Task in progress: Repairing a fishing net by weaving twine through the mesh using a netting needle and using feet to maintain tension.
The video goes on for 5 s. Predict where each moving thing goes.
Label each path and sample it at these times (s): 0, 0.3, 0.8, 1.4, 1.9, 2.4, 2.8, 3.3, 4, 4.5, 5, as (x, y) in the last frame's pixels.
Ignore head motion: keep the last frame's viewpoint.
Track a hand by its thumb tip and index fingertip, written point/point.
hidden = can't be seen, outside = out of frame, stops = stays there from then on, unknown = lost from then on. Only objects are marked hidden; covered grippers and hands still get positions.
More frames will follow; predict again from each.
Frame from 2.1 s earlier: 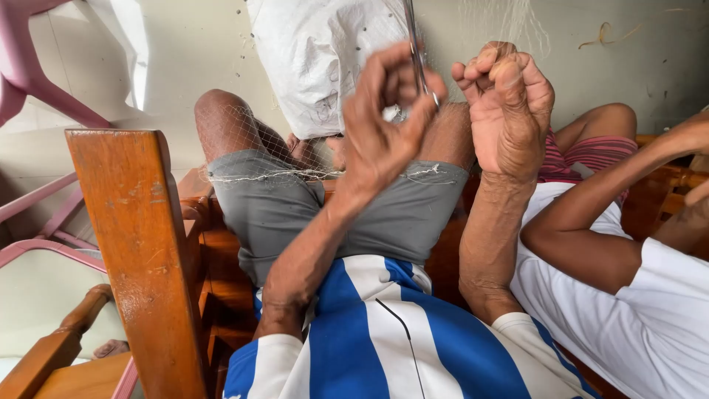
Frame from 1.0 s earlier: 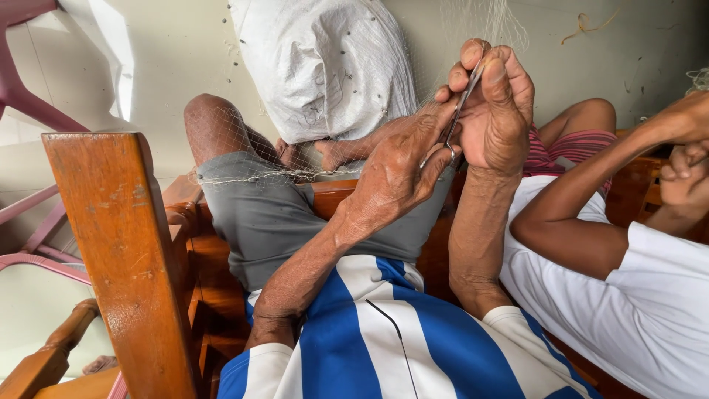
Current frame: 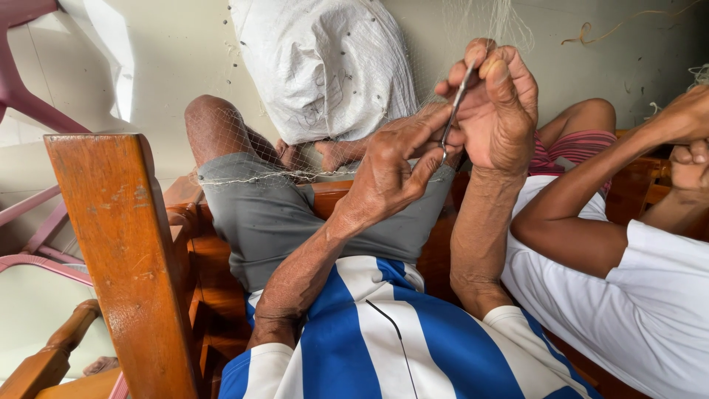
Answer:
small metal scissors: (458, 104) (455, 31) (471, 15) outside outside outside outside outside outside outside outside
translucent fishing net: (487, 51) (511, 46) (496, 49) (497, 28) (492, 38) (458, 21) outside outside (461, 19) (426, 6) (448, 10)
left hand: (450, 148)/(456, 103) (477, 64)/(451, 8) (481, 39)/(469, 22) (466, 31)/outside (473, 18)/outside (457, 10)/outside outside outside (451, 34)/outside (412, 21)/outside (430, 18)/outside
right hand: (496, 67)/(487, 74) (525, 65)/(516, 70) (523, 56)/(512, 71) (536, 31)/(532, 31) (502, 67)/(506, 67) (499, 21)/(462, 5) (474, 2)/outside outside (484, 22)/(472, 33) outside (467, 16)/(455, 37)

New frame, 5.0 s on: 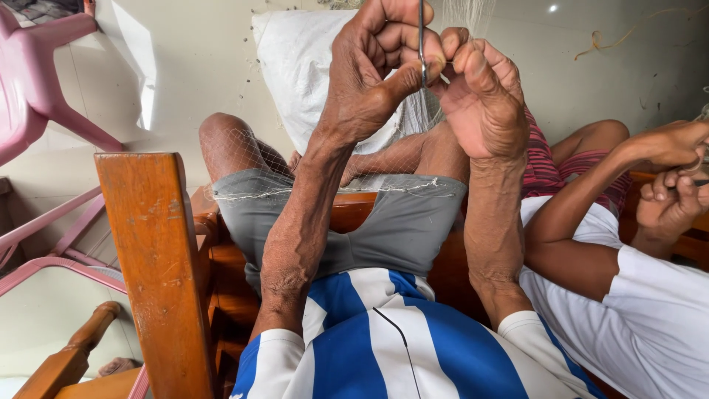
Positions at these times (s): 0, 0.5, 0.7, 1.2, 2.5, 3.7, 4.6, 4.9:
small metal scissors: (422, 40) (451, 42) (425, 44) (466, 152) (462, 75) (456, 40) (425, 125) (446, 136)
translucent fishing net: (456, 53) (486, 52) (493, 41) (536, 47) (531, 29) (488, 44) (482, 54) (509, 53)
left hand: (440, 62)/(425, 20) (445, 74)/(453, 35) (430, 65)/(426, 29) (450, 176)/(463, 139) (475, 99)/(469, 59) (469, 60)/(461, 21) (433, 151)/(419, 108) (428, 171)/(430, 118)
right hand: (474, 58)/(463, 75) (492, 55)/(482, 87) (501, 48)/(484, 82) (547, 58)/(534, 95) (545, 38)/(517, 74) (493, 53)/(484, 87) (489, 66)/(480, 97) (516, 59)/(508, 95)

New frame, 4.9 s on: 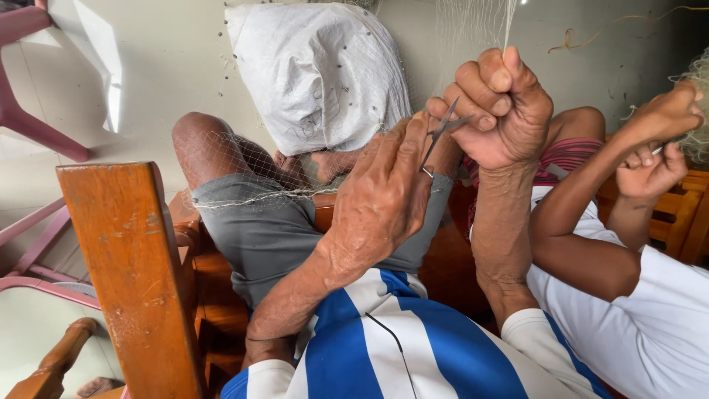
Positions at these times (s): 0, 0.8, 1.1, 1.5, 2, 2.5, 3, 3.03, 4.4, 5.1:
small metal scissors: (439, 133) (463, 99) (461, 96) (488, 184) (508, 142) (508, 122) (470, 219) (445, 224) (127, 252) (138, 259)
translucent fishing net: (503, 47) (506, 40) (500, 37) (549, 33) (542, 32) (534, 25) (521, 13) (515, 11) (335, 198) (335, 198)
left hand: (421, 170)/(422, 116) (423, 140)/(439, 86) (418, 126)/(432, 81) (476, 227)/(508, 172) (499, 188)/(538, 143) (489, 165)/(532, 129) (459, 243)/(478, 217) (436, 230)/(454, 204) (131, 289)/(131, 264) (416, 249)/(411, 238)
right hand: (510, 52)/(503, 90) (514, 49)/(506, 90) (513, 43)/(501, 83) (560, 39)/(541, 74) (547, 50)/(530, 84) (557, 28)/(537, 62) (542, 17)/(514, 47) (528, 16)/(507, 39) (473, 206)/(456, 205) (459, 226)/(456, 216)

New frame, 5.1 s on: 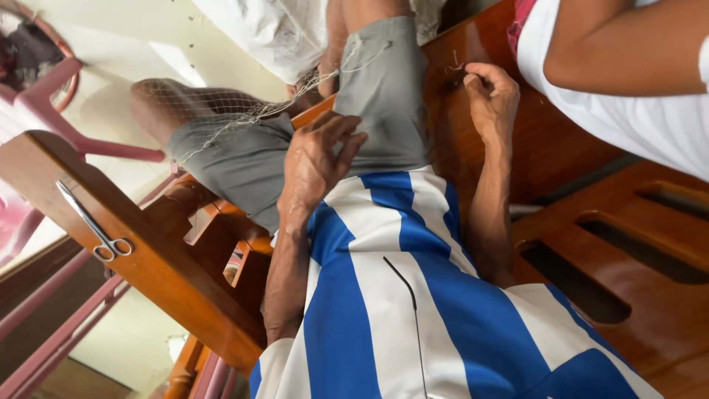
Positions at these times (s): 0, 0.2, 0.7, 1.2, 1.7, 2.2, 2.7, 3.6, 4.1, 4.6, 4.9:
translucent fishing net: (266, 109) (266, 109) (266, 109) (266, 109) (266, 109) (266, 109) (333, 165) (348, 163) (319, 148) (383, 131) (364, 158)
wooden netting needle: (452, 82) (452, 82) (455, 68) (431, 114) (455, 76) hidden hidden hidden hidden hidden hidden
left hand: (365, 133)/(360, 122) (305, 136)/(310, 130) (277, 155)/(279, 143) (313, 161)/(312, 138) (380, 165)/(363, 131) (223, 194)/(231, 179) (160, 180)/(161, 135) (247, 214)/(249, 217) (269, 207)/(275, 193) (347, 155)/(351, 132) (379, 227)/(380, 210)
right hand: (471, 79)/(465, 67) (470, 94)/(469, 82) (462, 76)/(460, 73) (449, 101)/(443, 110) (442, 90)/(435, 105) (330, 115)/(326, 98) (485, 113)/(465, 136) (458, 105)/(429, 106) (443, 101)/(414, 91) (443, 130)/(429, 104) (306, 129)/(288, 95)

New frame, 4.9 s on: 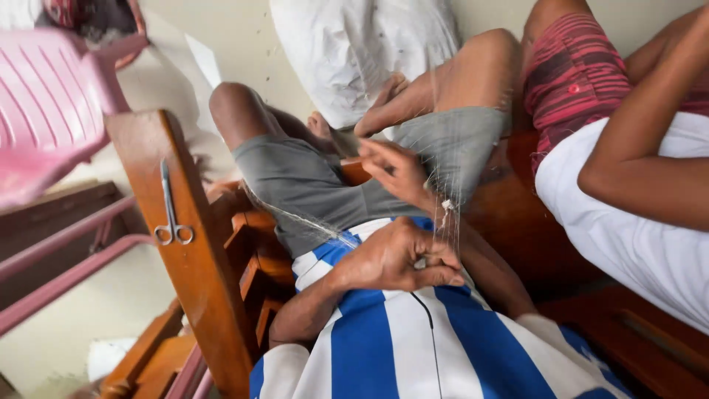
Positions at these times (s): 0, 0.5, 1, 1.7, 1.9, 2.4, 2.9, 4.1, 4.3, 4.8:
translucent fishing net: (432, 216) (457, 193) (464, 187) (452, 180) (449, 183) (448, 180) (463, 177) (391, 179) (403, 176) (411, 157)
wooden netting needle: hidden (429, 172) (404, 146) (314, 128) (307, 171) (362, 176) (435, 173) (397, 220) (401, 214) (347, 166)
left hand: (459, 281)/(464, 267) (464, 176)/(464, 181) (437, 147)/(436, 150) (299, 129)/(318, 81) (265, 183)/(295, 126) (364, 162)/(369, 194) (444, 173)/(466, 168) (388, 212)/(383, 222) (392, 205)/(389, 213) (350, 175)/(359, 154)
right hand: (371, 173)/(368, 141) (554, 121)/(594, 67) (541, 138)/(578, 89) (532, 114)/(560, 62) (528, 117)/(553, 64) (513, 126)/(552, 70) (489, 101)/(488, 71) (435, 123)/(413, 109) (451, 136)/(437, 131) (458, 138)/(454, 134)

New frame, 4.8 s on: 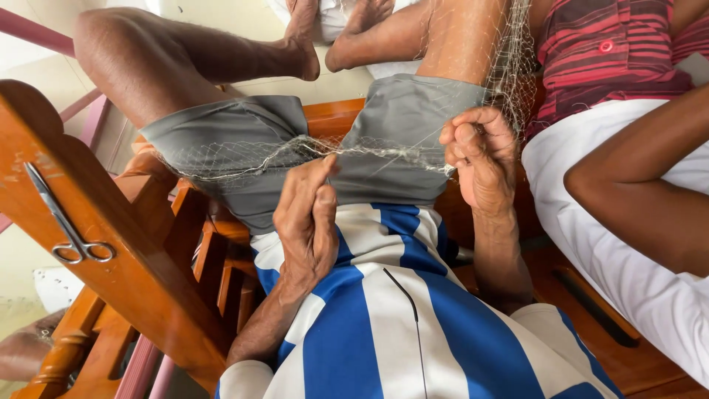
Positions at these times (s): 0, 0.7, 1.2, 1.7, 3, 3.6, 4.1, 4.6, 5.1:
translucent fishing net: (404, 150) (402, 141) (396, 141) (395, 144) (472, 133) (440, 160) (424, 158) (420, 163) (410, 165)
wooden netting needle: (326, 180) (425, 193) (429, 202) (423, 177) (443, 162) (442, 157) (339, 206) (402, 236) (464, 266)
left hand: (329, 193)/(341, 163) (426, 198)/(448, 180) (441, 178)/(473, 200) (437, 162)/(457, 189) (444, 168)/(450, 153) (431, 149)/(439, 145) (355, 229)/(348, 196) (286, 162)/(305, 132) (460, 271)/(496, 249)
right hand: (464, 131)/(459, 121) (444, 143)/(455, 125) (452, 146)/(461, 137) (452, 151)/(460, 150) (439, 159)/(475, 165) (457, 163)/(481, 166) (493, 154)/(492, 158) (474, 166)/(490, 166) (465, 191)/(476, 178)

